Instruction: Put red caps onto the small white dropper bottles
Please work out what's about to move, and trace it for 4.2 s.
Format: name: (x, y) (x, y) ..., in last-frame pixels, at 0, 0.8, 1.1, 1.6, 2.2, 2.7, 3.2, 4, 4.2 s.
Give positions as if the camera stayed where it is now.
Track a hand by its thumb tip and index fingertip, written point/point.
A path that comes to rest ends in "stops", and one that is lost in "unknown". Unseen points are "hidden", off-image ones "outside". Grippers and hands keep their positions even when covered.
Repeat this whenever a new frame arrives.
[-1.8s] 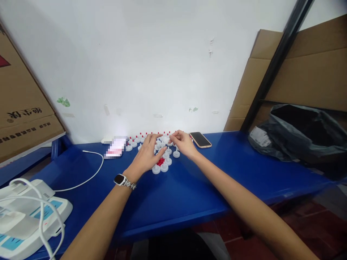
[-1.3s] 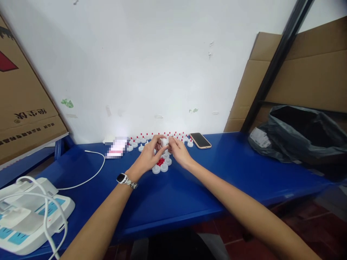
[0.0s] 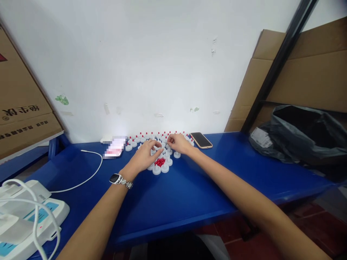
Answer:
white dropper nozzle top: (169, 146) (161, 143) (163, 141) (162, 142) (162, 140) (150, 138) (162, 144) hidden hidden
left hand: (164, 149)/(162, 148) (165, 147)/(162, 138) (166, 146)/(166, 137) (165, 140)/(163, 146) (165, 143)/(163, 142) (151, 135)/(153, 136) (167, 148)/(163, 141) (169, 149)/(168, 150) (170, 149)/(170, 150)
right hand: (170, 143)/(168, 144) (166, 138)/(167, 139) (167, 137)/(167, 147) (167, 136)/(169, 148) (166, 138)/(169, 150) (165, 144)/(170, 152) (167, 139)/(168, 141) (179, 141)/(178, 140) (181, 144)/(181, 143)

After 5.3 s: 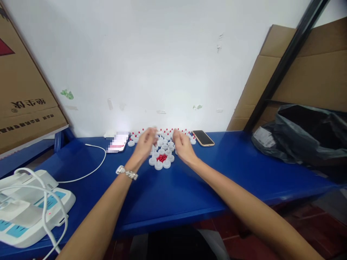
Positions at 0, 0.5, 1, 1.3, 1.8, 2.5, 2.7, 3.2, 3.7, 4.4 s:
white dropper nozzle top: (155, 134) (161, 140) (161, 140) hidden hidden hidden hidden hidden hidden hidden
white dropper nozzle top: hidden hidden hidden hidden (168, 137) (165, 138) (146, 132) (160, 141) hidden hidden
left hand: (156, 129)/(159, 135) (164, 141)/(162, 138) (166, 141)/(164, 136) (166, 143)/(164, 139) (163, 143)/(162, 138) (166, 140)/(166, 135) (149, 130)/(151, 131) (166, 144)/(164, 138) (162, 142)/(162, 142) (159, 142)/(159, 138)
right hand: (175, 130)/(176, 142) (168, 137)/(166, 145) (177, 131)/(176, 131) (174, 137)/(172, 138) (168, 132)/(168, 133) (170, 130)/(172, 143) (172, 131)/(175, 142) (165, 137)/(167, 140) (170, 131)/(169, 132) (164, 128)/(164, 130)

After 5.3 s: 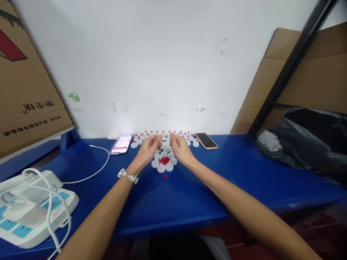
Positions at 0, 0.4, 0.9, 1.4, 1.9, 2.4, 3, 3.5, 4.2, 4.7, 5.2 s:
small red cap: (165, 176) (165, 176) (165, 176) (165, 176) (164, 176) (166, 163) hidden hidden hidden hidden hidden
small red cap: hidden (166, 148) (171, 182) (171, 182) (178, 176) (172, 162) hidden hidden hidden hidden hidden
white dropper nozzle top: hidden hidden hidden hidden hidden hidden hidden hidden (162, 137) (162, 143) (163, 146)
left hand: (157, 134)/(160, 143) (163, 143)/(161, 139) (162, 144)/(160, 141) (160, 144)/(161, 145) (165, 170)/(165, 171) (167, 166)/(167, 168) (159, 155)/(160, 157) (163, 155)/(160, 162) (154, 147)/(155, 146) (163, 149)/(161, 141) (166, 150)/(164, 142)
right hand: (173, 132)/(174, 144) (166, 146)/(169, 153) (168, 131)/(167, 131) (165, 134)/(165, 133) (179, 176)/(179, 172) (174, 165)/(173, 166) (173, 146)/(172, 150) (170, 149)/(170, 153) (163, 131)/(162, 132) (166, 139)/(168, 142) (167, 140)/(169, 151)

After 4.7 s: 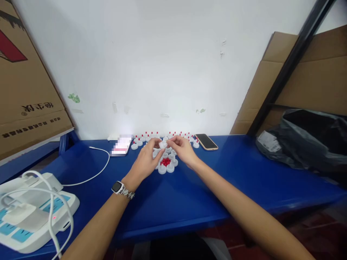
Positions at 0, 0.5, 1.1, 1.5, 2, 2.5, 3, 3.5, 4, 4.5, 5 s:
white dropper nozzle top: hidden hidden hidden hidden hidden (156, 138) (156, 142) (163, 147) (161, 147) (157, 146) (158, 144)
left hand: (164, 150)/(162, 142) (167, 151)/(166, 143) (161, 152)/(159, 146) (161, 151)/(158, 144) (158, 154)/(156, 154) (156, 153)/(155, 154) (157, 149)/(154, 140) (165, 153)/(164, 143) (164, 144)/(161, 154) (157, 150)/(156, 145) (159, 152)/(155, 147)
right hand: (167, 140)/(169, 143) (169, 141)/(170, 152) (168, 145)/(167, 151) (164, 133)/(164, 134) (163, 134)/(162, 134) (156, 133)/(158, 133) (159, 138)/(162, 140) (166, 140)/(170, 152) (167, 141)/(171, 152) (166, 152)/(173, 157) (162, 140)/(163, 141)

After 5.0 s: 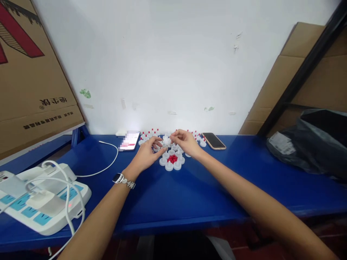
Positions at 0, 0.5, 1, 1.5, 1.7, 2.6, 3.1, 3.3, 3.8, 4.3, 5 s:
white dropper nozzle top: hidden hidden (155, 136) (160, 141) (169, 144) (161, 143) (155, 155) (155, 155) (155, 156) hidden hidden
left hand: (166, 149)/(163, 143) (164, 156)/(159, 160) (162, 154)/(158, 160) (163, 147)/(158, 139) (172, 149)/(170, 142) (165, 146)/(163, 141) (158, 158)/(155, 154) (157, 159)/(156, 154) (157, 160)/(154, 155) (154, 158)/(153, 153) (162, 144)/(159, 139)
right hand: (170, 137)/(171, 138) (161, 133)/(159, 133) (154, 134)/(156, 133) (164, 136)/(165, 138) (172, 140)/(175, 148) (173, 149)/(176, 153) (168, 146)/(169, 151) (169, 146)/(170, 152) (169, 147)/(170, 153) (162, 130)/(163, 131) (164, 129)/(167, 133)

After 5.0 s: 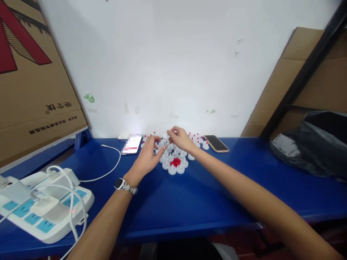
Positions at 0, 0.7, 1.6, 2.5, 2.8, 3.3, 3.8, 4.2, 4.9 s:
white dropper nozzle top: (166, 139) (159, 142) (171, 151) hidden hidden hidden hidden hidden hidden
white dropper nozzle top: hidden hidden hidden hidden (154, 139) (167, 142) (173, 146) (163, 143) (159, 150)
left hand: (165, 148)/(162, 142) (163, 137)/(166, 146) (174, 151)/(172, 152) (161, 155)/(160, 159) (155, 155)/(154, 159) (172, 150)/(166, 141) (176, 147)/(175, 145) (167, 146)/(164, 142) (163, 150)/(160, 151)
right hand: (167, 132)/(169, 136) (184, 135)/(188, 147) (192, 154)/(193, 155) (156, 135)/(157, 132) (154, 135)/(156, 132) (170, 138)/(175, 145) (177, 139)/(182, 153) (178, 147)/(185, 154) (170, 131)/(169, 132)

